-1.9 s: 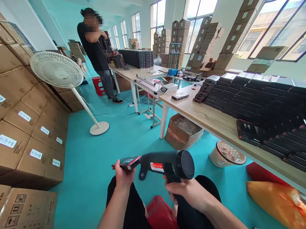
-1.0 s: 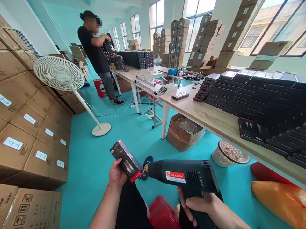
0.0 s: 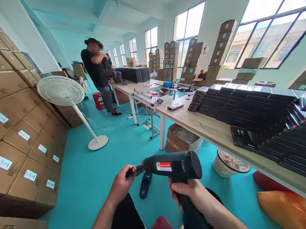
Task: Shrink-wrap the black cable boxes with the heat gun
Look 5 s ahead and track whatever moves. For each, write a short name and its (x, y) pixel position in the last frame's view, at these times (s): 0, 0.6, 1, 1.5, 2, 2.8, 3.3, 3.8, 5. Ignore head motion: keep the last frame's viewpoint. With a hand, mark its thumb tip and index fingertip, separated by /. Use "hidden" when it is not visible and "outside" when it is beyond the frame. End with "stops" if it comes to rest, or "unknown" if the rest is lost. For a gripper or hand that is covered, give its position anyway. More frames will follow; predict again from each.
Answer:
black heat gun: (176, 166) (177, 160) (176, 167) (163, 166) (173, 167) (178, 191) (186, 188) (173, 178) (172, 160)
black cable box: (135, 171) (137, 171) (134, 171) (127, 170) (131, 170) (126, 183) (131, 199) (132, 191) (138, 193)
left hand: (137, 175)/(137, 172) (134, 176)/(134, 169) (135, 175)/(134, 169) (131, 173)/(133, 167) (130, 174)/(131, 168) (118, 177)/(120, 173) (131, 177)/(141, 176) (128, 173)/(137, 172) (135, 172)/(144, 174)
right hand: (173, 185)/(170, 185) (172, 178)/(170, 178) (172, 183)/(169, 183) (166, 184)/(164, 182) (174, 181)/(169, 180) (181, 213)/(178, 215) (189, 202)/(184, 206) (175, 198)/(173, 197) (165, 174)/(165, 174)

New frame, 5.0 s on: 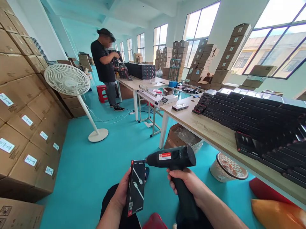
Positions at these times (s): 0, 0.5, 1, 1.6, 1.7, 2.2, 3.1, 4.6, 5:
black heat gun: (175, 158) (165, 157) (171, 186) (159, 184) (172, 173) (181, 163) (185, 163) (170, 195) (174, 195)
black cable box: (136, 187) (138, 187) (125, 177) (121, 175) (125, 176) (138, 168) (137, 168) (127, 178) (126, 176)
left hand: (134, 167)/(143, 169) (134, 166)/(143, 168) (118, 169)/(127, 165) (115, 172)/(124, 166) (118, 170)/(124, 166) (136, 170)/(138, 166) (136, 171)/(135, 165) (123, 171)/(125, 167) (121, 170)/(123, 166)
right hand: (167, 171)/(166, 171) (164, 177)/(162, 175) (174, 210)/(170, 208) (162, 206)/(159, 204) (168, 194)/(166, 193) (175, 185)/(171, 183) (180, 180)/(177, 180) (174, 226)/(172, 224) (173, 220)/(168, 220)

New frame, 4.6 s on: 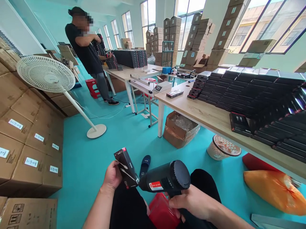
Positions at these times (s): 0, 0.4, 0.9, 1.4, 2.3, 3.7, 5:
black heat gun: (166, 179) (170, 178) (170, 179) (152, 176) (174, 167) (161, 167) (164, 180)
black cable box: (126, 168) (125, 166) (125, 167) (125, 167) (125, 168) (128, 175) (126, 178)
right hand: (171, 205)/(169, 203) (169, 200)/(166, 201) (173, 205)/(171, 207) (161, 199)/(158, 196) (170, 188)/(167, 186) (167, 191)/(164, 188) (171, 199)/(169, 193)

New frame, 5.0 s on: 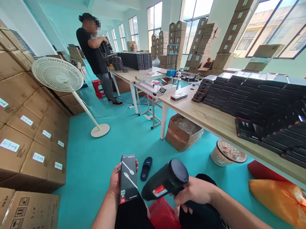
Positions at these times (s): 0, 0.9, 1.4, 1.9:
black heat gun: (167, 182) (160, 150) (170, 165) (164, 165)
black cable box: (128, 178) (132, 179) (123, 170) (129, 171)
left hand: (125, 164)/(134, 159) (130, 164)/(137, 163) (116, 165)/(122, 160) (126, 162)/(127, 159)
right hand: (174, 201)/(172, 195) (156, 164)/(155, 164) (170, 190)/(167, 187) (165, 185)/(162, 182)

